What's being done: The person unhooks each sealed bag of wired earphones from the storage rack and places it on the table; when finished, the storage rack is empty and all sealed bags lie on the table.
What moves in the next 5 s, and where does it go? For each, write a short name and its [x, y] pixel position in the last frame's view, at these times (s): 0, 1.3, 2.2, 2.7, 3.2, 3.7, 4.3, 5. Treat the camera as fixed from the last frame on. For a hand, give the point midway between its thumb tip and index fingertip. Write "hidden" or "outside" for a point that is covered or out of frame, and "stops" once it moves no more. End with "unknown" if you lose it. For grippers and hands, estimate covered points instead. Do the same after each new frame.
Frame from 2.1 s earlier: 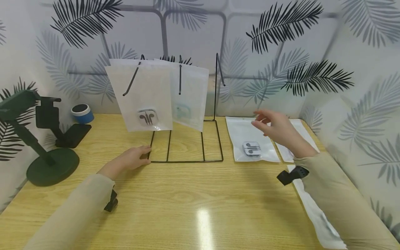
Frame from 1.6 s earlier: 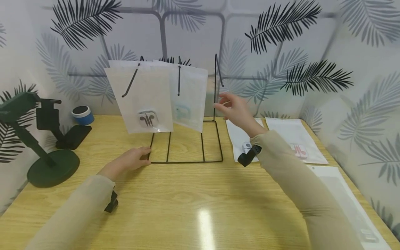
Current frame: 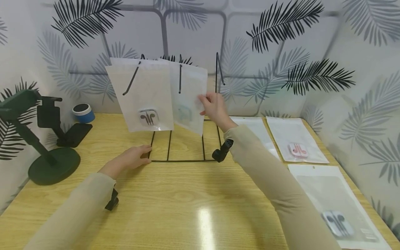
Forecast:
white sealed bag with teal earphones: [188, 99] [186, 110] [187, 119] [187, 125] [187, 130] [192, 136] [224, 154] [264, 185]
right hand: [201, 103] [203, 114] [205, 121] [207, 125] [207, 128] [217, 137] [250, 153] [286, 173]

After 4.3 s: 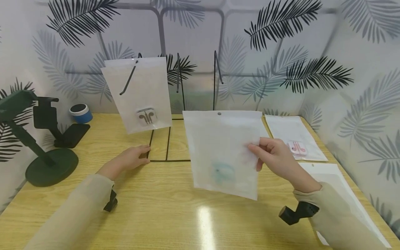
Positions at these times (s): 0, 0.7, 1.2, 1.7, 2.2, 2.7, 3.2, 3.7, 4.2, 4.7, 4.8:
white sealed bag with teal earphones: [223, 153] [262, 184] [268, 197] [267, 202] [267, 203] [268, 202] [263, 208] stops
right hand: [249, 152] [285, 171] [285, 179] [281, 187] [281, 188] [283, 184] [280, 177] [264, 150] [230, 146] [213, 154] [212, 155]

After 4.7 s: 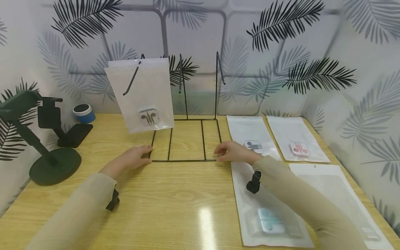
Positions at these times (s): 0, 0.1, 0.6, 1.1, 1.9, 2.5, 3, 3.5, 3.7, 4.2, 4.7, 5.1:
white sealed bag with black earphones: [143, 98] [143, 98] [143, 98] [143, 98] [143, 98] [143, 98] [144, 100] [145, 103] [144, 104] [142, 109] [141, 114] [137, 121]

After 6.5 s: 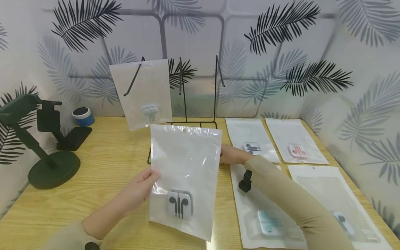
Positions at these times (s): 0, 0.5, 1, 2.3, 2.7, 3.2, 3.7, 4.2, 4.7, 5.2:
white sealed bag with black earphones: [184, 179] [189, 194] [184, 202] [201, 208] stops
left hand: [167, 168] [173, 178] [169, 192] [175, 202] [171, 175] [136, 116] [127, 96] [132, 95] [136, 97] [135, 97]

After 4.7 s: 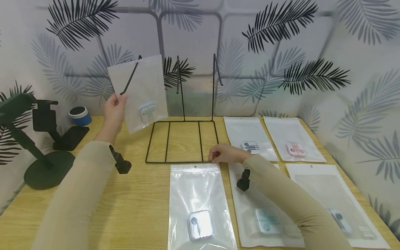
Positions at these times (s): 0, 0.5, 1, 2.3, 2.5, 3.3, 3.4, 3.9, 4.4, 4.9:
white sealed bag with light blue earphones: [141, 94] [142, 96] [141, 99] [133, 119] [131, 124] [125, 138] [124, 143] [127, 170] [133, 181] [136, 201]
left hand: [134, 96] [133, 96] [131, 97] [122, 112] [120, 116] [115, 128] [115, 131] [119, 155] [124, 163] [127, 181]

